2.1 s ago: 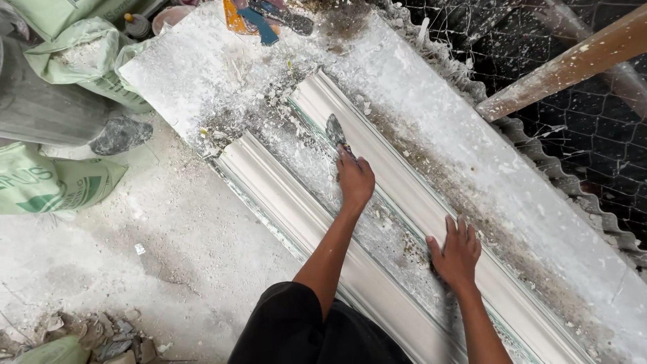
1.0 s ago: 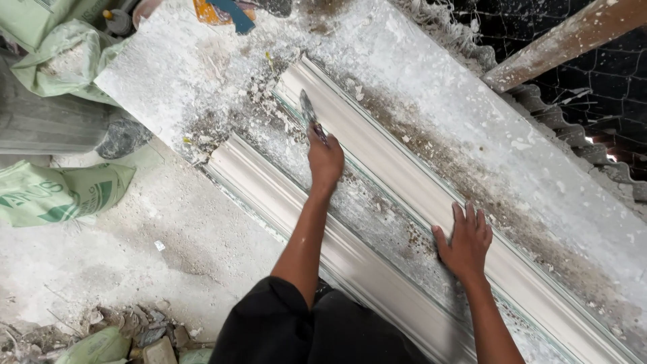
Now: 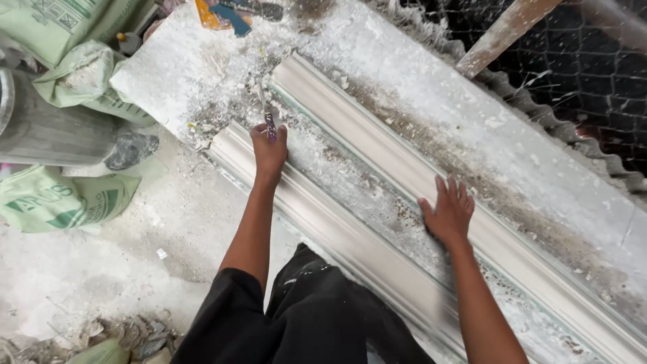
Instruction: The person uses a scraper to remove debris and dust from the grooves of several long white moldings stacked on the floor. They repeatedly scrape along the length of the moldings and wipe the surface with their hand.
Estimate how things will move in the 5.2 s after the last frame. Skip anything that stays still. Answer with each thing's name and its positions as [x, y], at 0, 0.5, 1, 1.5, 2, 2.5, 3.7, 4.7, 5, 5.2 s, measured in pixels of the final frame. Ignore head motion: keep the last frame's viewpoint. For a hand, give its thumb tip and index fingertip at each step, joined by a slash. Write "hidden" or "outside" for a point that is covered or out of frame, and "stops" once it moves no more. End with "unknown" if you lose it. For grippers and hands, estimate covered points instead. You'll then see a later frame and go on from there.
metal scraper with purple patterned handle: [269, 115] [163, 39] [178, 56] [203, 83] [293, 102] [306, 107] [336, 130] [356, 147] [388, 177] [404, 190]
left hand: [282, 127]/[268, 124] [166, 46]/[162, 35] [175, 64]/[187, 63] [193, 91]/[193, 84] [271, 103]/[286, 100] [281, 106]/[292, 110] [309, 127]/[320, 132] [330, 144]/[340, 151] [364, 177]/[373, 178] [379, 189]/[383, 189]
right hand: [421, 200]/[439, 178] [439, 222]/[461, 205] [398, 235]/[416, 230] [400, 235]/[412, 228] [391, 241]/[402, 234] [389, 243]/[399, 236] [382, 249]/[393, 242] stops

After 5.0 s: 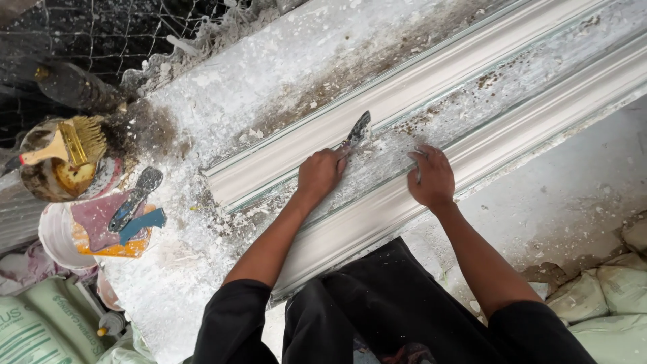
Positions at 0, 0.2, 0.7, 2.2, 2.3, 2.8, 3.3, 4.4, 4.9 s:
metal scraper with purple patterned handle: [352, 138] [370, 126] [404, 101] [613, 6] [633, 1] outside outside outside outside
left hand: [344, 161]/[347, 152] [361, 151]/[361, 147] [396, 127]/[393, 124] [605, 23]/[600, 23] [624, 17]/[617, 17] outside outside outside outside
right hand: [416, 168]/[412, 154] [416, 167]/[412, 153] [412, 166]/[409, 150] outside outside outside outside outside outside

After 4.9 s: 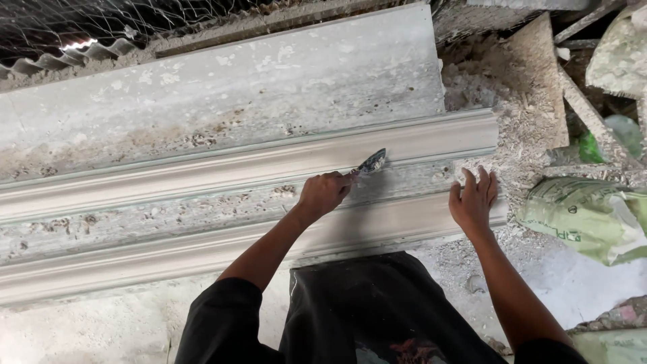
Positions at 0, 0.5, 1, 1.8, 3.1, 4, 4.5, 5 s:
metal scraper with purple patterned handle: [363, 168] [373, 166] [391, 162] [438, 159] [529, 153] [425, 80] [343, 186] [326, 216]
left hand: [348, 186]/[354, 179] [358, 184]/[365, 177] [376, 181]/[382, 174] [417, 176]/[423, 173] [511, 171]/[519, 165] [408, 90]/[408, 88] [345, 206]/[337, 190] [328, 238]/[321, 223]
right hand: [455, 185]/[465, 169] [469, 181]/[482, 160] [471, 180]/[484, 159] [477, 180]/[490, 161] [480, 185]/[499, 169] [485, 187]/[496, 173] [435, 157]/[449, 124] [419, 156]/[433, 118]

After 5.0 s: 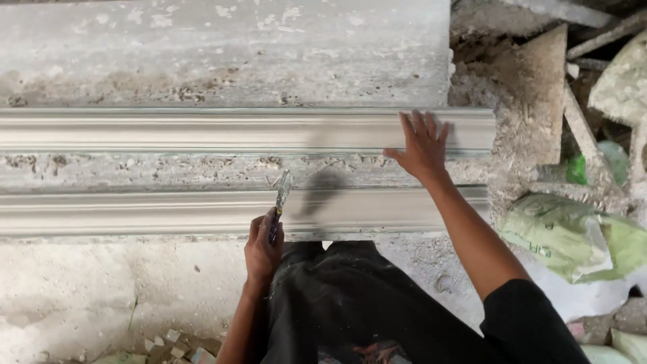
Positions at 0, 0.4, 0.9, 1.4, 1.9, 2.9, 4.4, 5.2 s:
metal scraper with purple patterned handle: [280, 202] [230, 235] [117, 325] outside outside outside outside outside
left hand: [279, 225]/[273, 209] [237, 260]/[223, 244] [128, 327]/[106, 318] outside outside outside outside outside
right hand: [386, 153]/[405, 116] [388, 149]/[406, 120] [187, 235]/[190, 231] outside/[2, 280] outside outside outside outside

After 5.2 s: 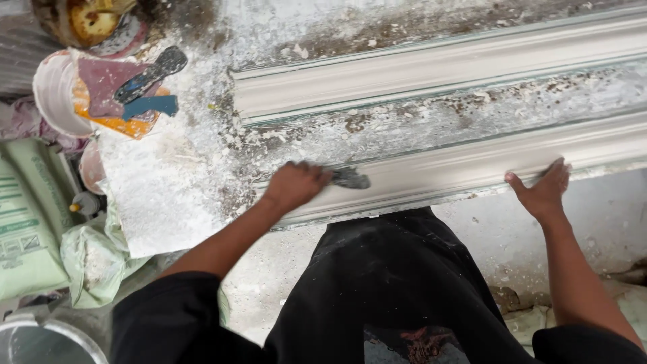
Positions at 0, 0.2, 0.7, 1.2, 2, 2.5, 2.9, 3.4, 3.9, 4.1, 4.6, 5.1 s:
metal scraper with purple patterned handle: [338, 177] [358, 168] [461, 148] [622, 100] outside outside outside outside outside outside outside outside
left hand: [313, 181]/[324, 172] [331, 172]/[345, 161] [434, 152]/[444, 143] [596, 101]/[603, 94] outside outside outside outside outside outside outside outside
right hand: [505, 176]/[564, 159] [505, 176]/[565, 160] [507, 170]/[564, 154] [594, 182]/[615, 155] outside outside outside outside outside outside outside outside

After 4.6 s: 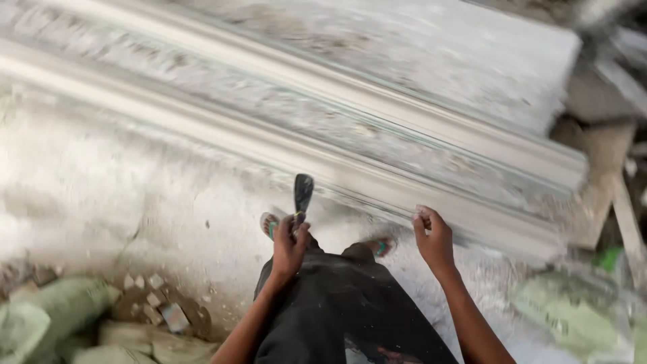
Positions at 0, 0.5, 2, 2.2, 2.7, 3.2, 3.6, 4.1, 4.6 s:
metal scraper with purple patterned handle: [301, 205] [158, 273] outside outside outside outside outside outside outside
left hand: [306, 226]/[301, 216] [150, 289]/[175, 287] outside outside outside outside outside outside outside
right hand: [414, 217]/[417, 207] [203, 238]/[207, 232] outside outside outside outside outside stops

